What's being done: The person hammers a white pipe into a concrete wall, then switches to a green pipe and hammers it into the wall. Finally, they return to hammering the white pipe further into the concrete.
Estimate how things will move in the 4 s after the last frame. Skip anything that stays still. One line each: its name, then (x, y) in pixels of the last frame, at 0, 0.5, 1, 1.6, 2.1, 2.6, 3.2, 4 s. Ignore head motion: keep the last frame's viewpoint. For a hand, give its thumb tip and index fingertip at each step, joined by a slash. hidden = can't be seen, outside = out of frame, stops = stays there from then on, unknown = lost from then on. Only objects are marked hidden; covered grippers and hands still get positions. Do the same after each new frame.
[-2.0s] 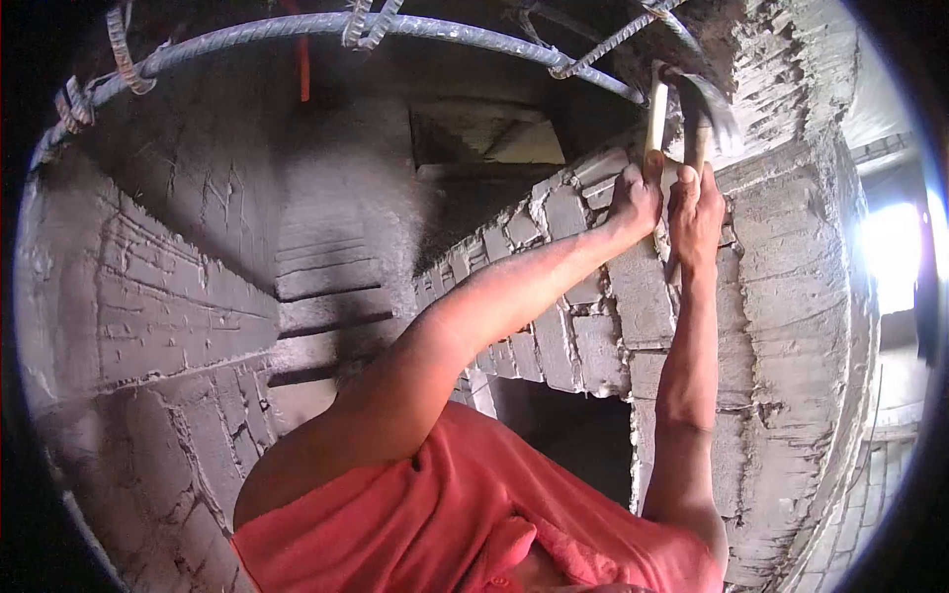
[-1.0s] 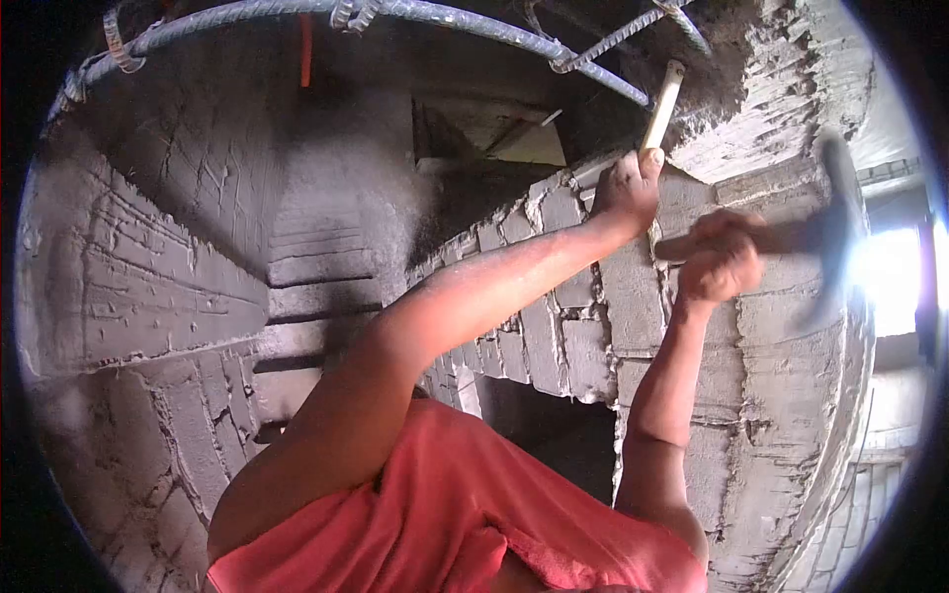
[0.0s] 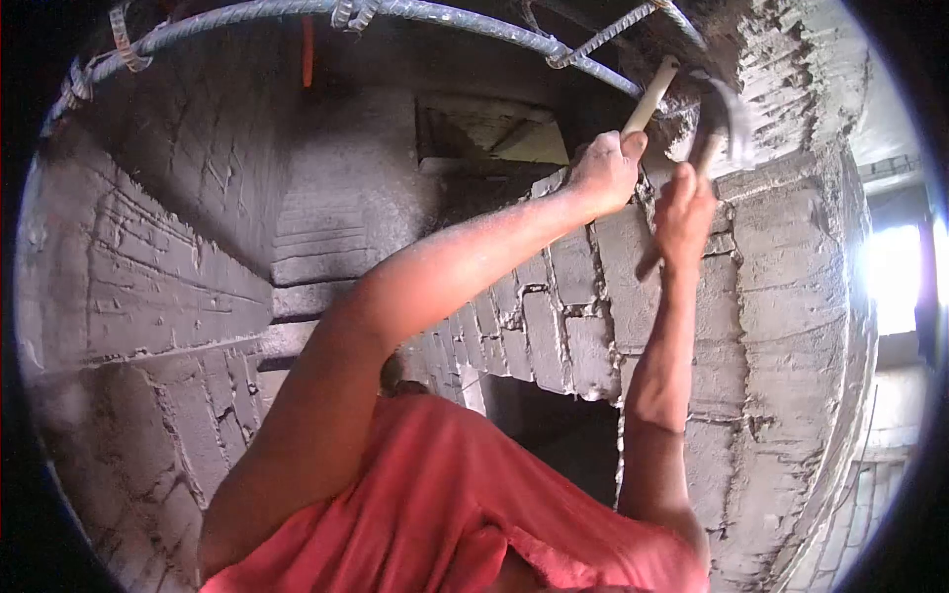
claw hammer with wooden handle: (701, 160) (736, 197) (743, 222) (717, 160) (735, 201) (712, 147) (711, 293) (584, 337)
short off-white pipe with nail: (639, 119) (639, 114) (645, 124) (656, 126) (658, 129) (663, 130) (606, 164) (581, 84)
left hand: (639, 128)/(624, 151) (638, 131)/(616, 150) (638, 147)/(625, 166) (657, 147)/(651, 173) (660, 153)/(652, 166) (666, 156)/(656, 173) (602, 176)/(581, 174) (567, 95)/(548, 125)
right hand: (684, 165)/(677, 183) (720, 202)/(694, 213) (718, 222)/(687, 205) (710, 174)/(689, 189) (707, 192)/(691, 198) (700, 164)/(685, 188) (696, 300)/(674, 277) (581, 351)/(560, 328)

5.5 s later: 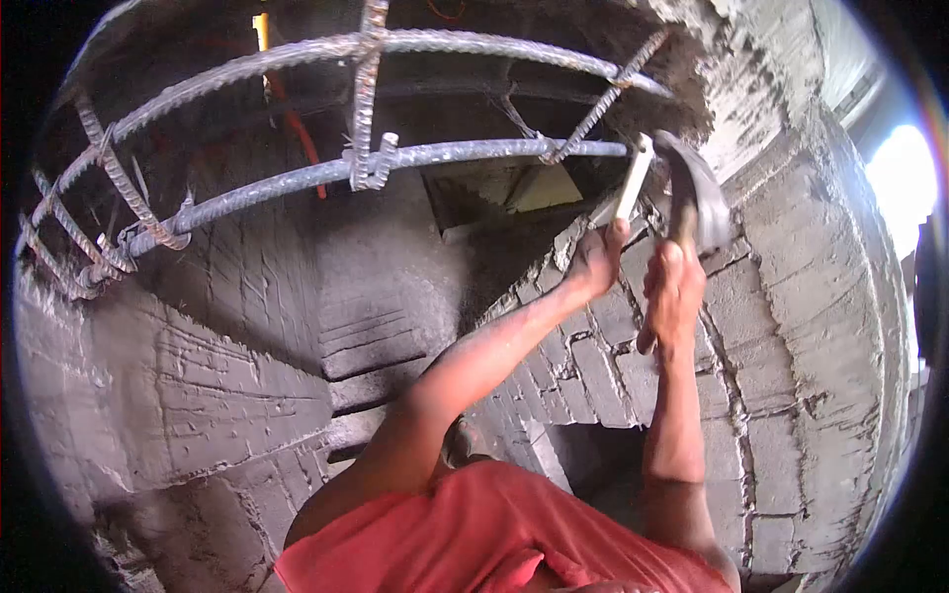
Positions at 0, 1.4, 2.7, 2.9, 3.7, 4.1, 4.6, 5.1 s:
claw hammer with wooden handle: (681, 230) (714, 279) (681, 214) (760, 246) (700, 376) (715, 366) (719, 238) (696, 257)
short off-white pipe with nail: (627, 197) (624, 196) (631, 185) (636, 183) (642, 238) (646, 219) (667, 230) (654, 224)
left hand: (623, 219)/(617, 252) (624, 214)/(609, 238) (630, 203)/(623, 230) (639, 206)/(630, 237) (640, 267)/(616, 279) (640, 241)/(624, 264) (669, 230)/(658, 281) (659, 225)/(648, 256)
right hand: (676, 254)/(662, 268) (696, 269)/(667, 270) (679, 239)/(670, 249) (749, 246)/(710, 250) (701, 393)/(670, 370) (717, 384)/(680, 357) (726, 240)/(721, 247) (693, 262)/(690, 257)

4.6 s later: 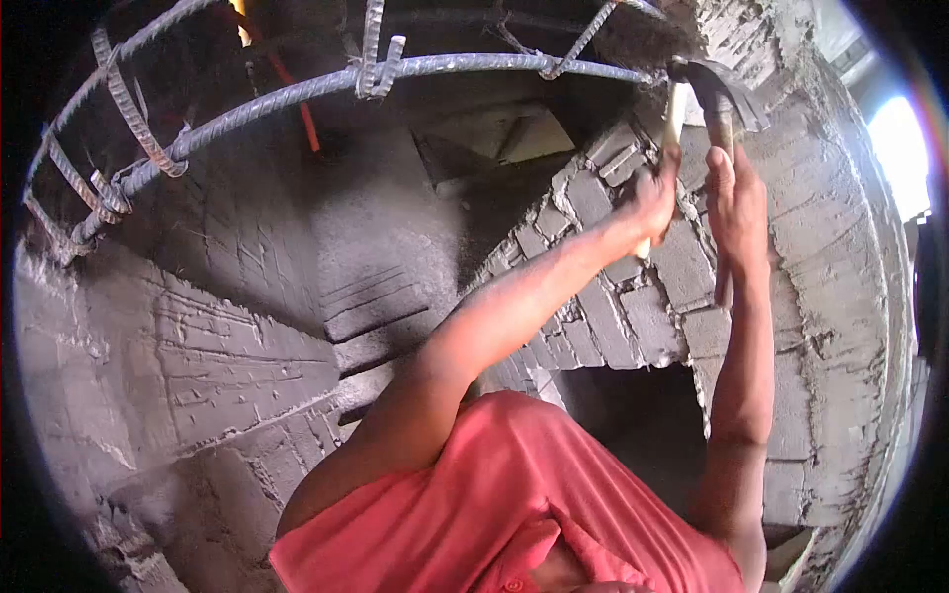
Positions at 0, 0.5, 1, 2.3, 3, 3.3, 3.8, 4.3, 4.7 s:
claw hammer with wooden handle: (722, 148) (702, 165) (778, 161) (723, 145) (785, 237) (732, 309) (726, 323) (696, 200) (685, 180)
short off-white pipe with nail: (670, 145) (657, 142) (659, 129) (662, 135) (639, 119) (656, 165) (637, 148) (625, 139) (626, 139)
left hand: (672, 144)/(664, 196) (661, 140)/(652, 176) (655, 129)/(646, 183) (666, 129)/(653, 181) (641, 137)/(631, 170) (658, 194)/(629, 200) (634, 165)/(615, 180) (620, 147)/(597, 175) (622, 148)/(599, 166)
right hand: (730, 148)/(725, 159) (700, 168)/(696, 168) (758, 152)/(732, 164) (729, 152)/(716, 153) (769, 236)/(743, 233) (733, 324)/(708, 300) (728, 337)/(696, 314) (675, 214)/(679, 205) (675, 200)/(659, 206)

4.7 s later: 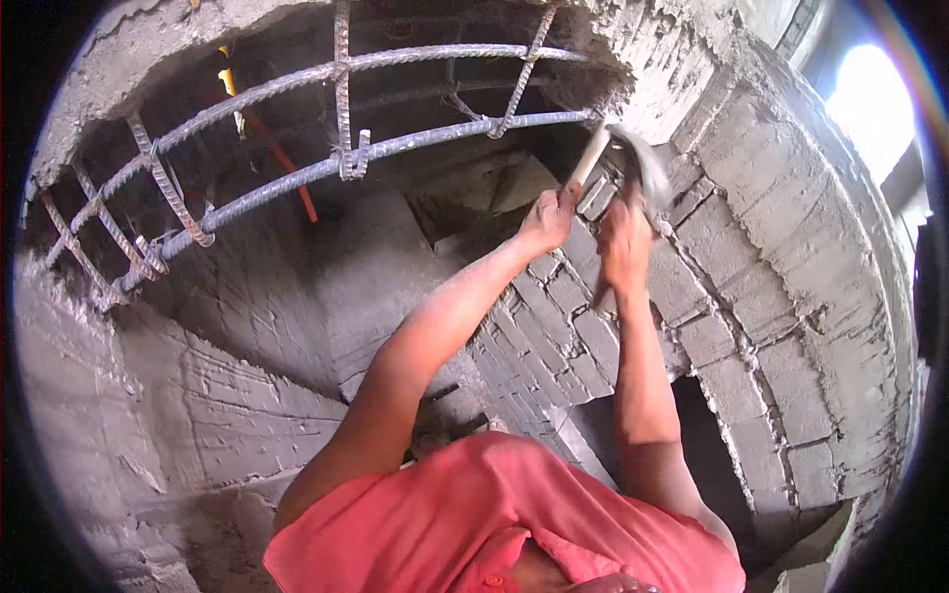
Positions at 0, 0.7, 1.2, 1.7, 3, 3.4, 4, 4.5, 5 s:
claw hammer with wooden handle: (629, 200) (680, 232) (659, 140) (715, 175) (679, 179) (665, 172) (679, 242) (669, 184) (695, 227)
short off-white pipe with nail: (580, 175) (595, 166) (603, 154) (613, 151) (619, 164) (605, 155) (601, 166) (597, 151) (599, 143)
left hand: (575, 184)/(562, 205) (591, 181)/(590, 201) (599, 162)/(613, 214) (605, 164)/(605, 200) (623, 176)/(604, 203) (598, 163)/(591, 197) (605, 180)/(579, 189) (605, 171)/(577, 179) (607, 163)/(573, 172)
right hand: (620, 220)/(612, 229) (685, 245)/(647, 244) (657, 144)/(662, 147) (692, 170)/(671, 179) (697, 195)/(673, 202) (661, 184)/(656, 190) (686, 251)/(653, 245) (668, 202)/(648, 202) (695, 230)/(666, 219)

